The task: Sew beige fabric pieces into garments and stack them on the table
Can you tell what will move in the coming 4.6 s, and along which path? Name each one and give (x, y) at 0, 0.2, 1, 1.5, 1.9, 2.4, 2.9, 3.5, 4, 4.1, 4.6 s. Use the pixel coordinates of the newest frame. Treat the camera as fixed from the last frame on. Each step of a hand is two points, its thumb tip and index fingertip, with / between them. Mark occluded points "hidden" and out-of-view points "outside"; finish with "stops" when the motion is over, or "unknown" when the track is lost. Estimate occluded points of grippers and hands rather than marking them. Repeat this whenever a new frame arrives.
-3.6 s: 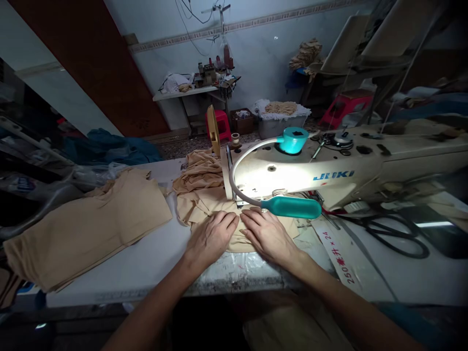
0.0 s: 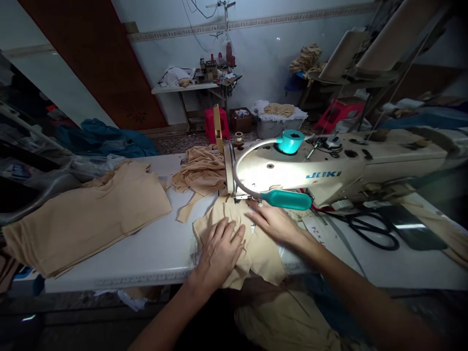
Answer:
beige garment with straps: (247, 244) (245, 240) (235, 241) (229, 243) (223, 246) (235, 237) (234, 238) (237, 234) (239, 242) stops
left hand: (239, 242)/(243, 226) (219, 253)/(233, 244) (208, 267)/(219, 257) (234, 310)/(242, 302) (262, 262)/(270, 247) (190, 239)/(188, 231) (219, 269)/(227, 258) (236, 289)/(239, 273) (181, 223)/(186, 218) (179, 223)/(180, 223) (163, 232)/(167, 230)

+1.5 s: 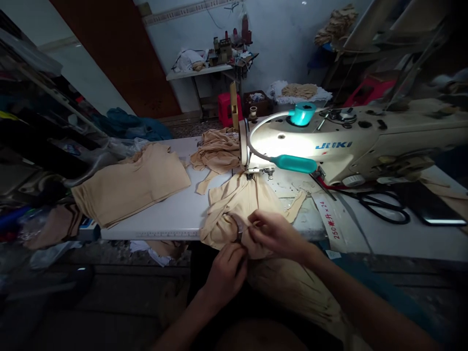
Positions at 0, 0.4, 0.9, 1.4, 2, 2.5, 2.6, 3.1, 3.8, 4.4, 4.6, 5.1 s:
left hand: (244, 258)/(250, 253) (269, 227)/(278, 216) (207, 206)/(206, 201) (232, 228)/(239, 221) (246, 243)/(249, 232) (200, 192)/(204, 189) (198, 193)/(199, 194) (186, 199)/(188, 198) (177, 184)/(176, 190) (238, 284)/(247, 290) (238, 257)/(244, 260) (243, 242)/(243, 246)
right hand: (251, 228)/(251, 229) (253, 201)/(257, 198) (252, 236)/(254, 234) (260, 223)/(257, 227) (260, 233)/(258, 235) (260, 239)/(255, 241) (259, 243)/(253, 246) (252, 252)/(248, 255) (238, 244)/(237, 252) (236, 252)/(239, 268) (240, 262)/(242, 271) (256, 234)/(256, 243)

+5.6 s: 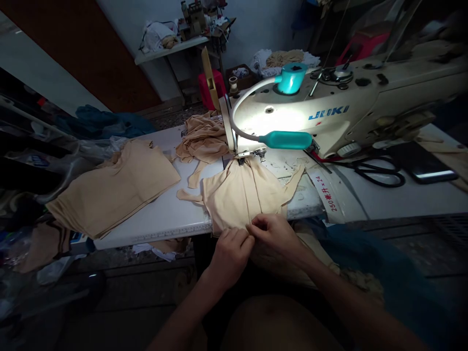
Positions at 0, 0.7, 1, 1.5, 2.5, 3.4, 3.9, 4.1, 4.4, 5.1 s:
beige garment with straps: (245, 195) (245, 194) (245, 193) (243, 190) (245, 192) (243, 192) (246, 183) (247, 187) (243, 190) (233, 189)
left hand: (252, 242)/(252, 245) (241, 224)/(249, 214) (243, 226)/(250, 215) (244, 222)/(249, 215) (241, 195)/(246, 191) (239, 185)/(244, 176) (238, 192)/(245, 185) (247, 212)/(251, 196) (236, 211)/(242, 212) (249, 218)/(255, 211)
right hand: (249, 225)/(254, 234) (253, 228)/(258, 240) (255, 226)/(260, 237) (260, 232)/(247, 214) (257, 228)/(246, 205) (247, 195)/(241, 176) (260, 201)/(260, 200) (272, 230)/(265, 231) (256, 239)/(257, 240) (259, 220)/(263, 216)

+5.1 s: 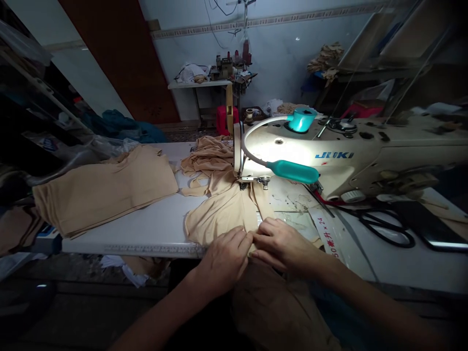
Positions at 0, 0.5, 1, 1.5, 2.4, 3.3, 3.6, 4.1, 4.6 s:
beige garment with straps: (230, 213) (232, 216) (234, 216) (233, 213) (234, 214) (234, 213) (240, 214) (238, 204) (240, 202)
left hand: (242, 249)/(250, 242) (233, 246)/(233, 252) (233, 242)/(232, 248) (224, 236)/(226, 230) (239, 251)/(245, 249) (242, 252)/(245, 251) (238, 221)/(243, 210) (235, 224)/(246, 221) (231, 209)/(243, 206)
right hand: (253, 255)/(257, 251) (242, 266)/(251, 272) (273, 196)/(278, 199) (247, 236)/(241, 238) (255, 244)/(247, 238) (252, 253)/(244, 239) (251, 254)/(242, 237) (248, 240)/(241, 222) (244, 218)/(240, 204)

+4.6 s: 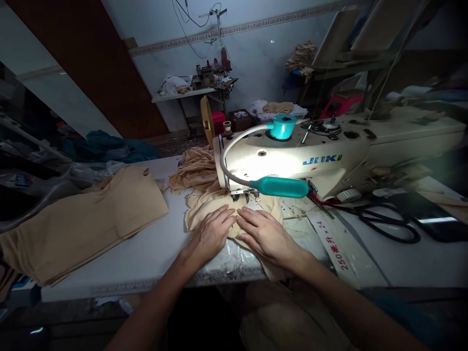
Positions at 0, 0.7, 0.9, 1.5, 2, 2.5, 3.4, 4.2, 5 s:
beige garment with straps: (234, 216) (229, 221) (228, 225) (234, 226) (235, 227) (238, 229) (238, 225) (234, 224) (236, 218)
left hand: (226, 225)/(238, 219) (228, 256)/(235, 260) (232, 257)/(238, 260) (244, 281)/(237, 273) (238, 228)/(234, 228) (234, 222)/(236, 222) (237, 232)/(240, 230) (228, 250)/(230, 240) (237, 230)/(241, 222)
right hand: (239, 235)/(233, 219) (247, 255)/(238, 255) (254, 241)/(252, 242) (255, 259)/(251, 257) (241, 216)/(234, 214) (244, 220)/(241, 219) (247, 252)/(252, 254) (239, 248)/(239, 234) (241, 248)/(238, 229)

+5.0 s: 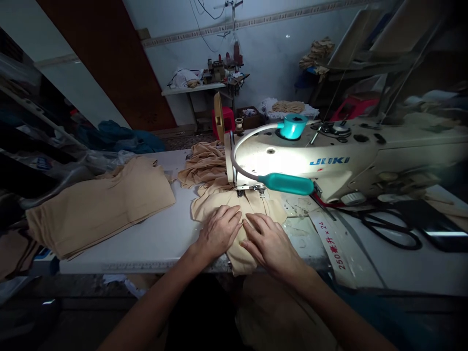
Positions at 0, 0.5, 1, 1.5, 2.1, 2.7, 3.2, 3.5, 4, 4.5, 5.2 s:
beige garment with straps: (240, 213) (239, 213) (237, 212) (234, 214) (229, 213) (231, 213) (234, 210) (234, 208) (235, 207) (231, 205) (228, 203)
left hand: (240, 224)/(244, 216) (235, 218)/(243, 212) (233, 212)/(241, 203) (231, 198)/(236, 196) (222, 205)/(218, 207) (234, 221)/(237, 201) (238, 224)/(239, 203) (235, 210)/(238, 214) (238, 222)/(243, 218) (239, 223)/(243, 219) (237, 212)/(244, 207)
right hand: (243, 240)/(241, 222) (240, 229)/(239, 211) (239, 217)/(238, 203) (239, 221)/(236, 211) (267, 203)/(256, 200) (265, 220)/(247, 205) (254, 220)/(244, 209) (251, 228)/(239, 220) (248, 234)/(240, 224) (248, 234)/(240, 223) (292, 239)/(283, 232)

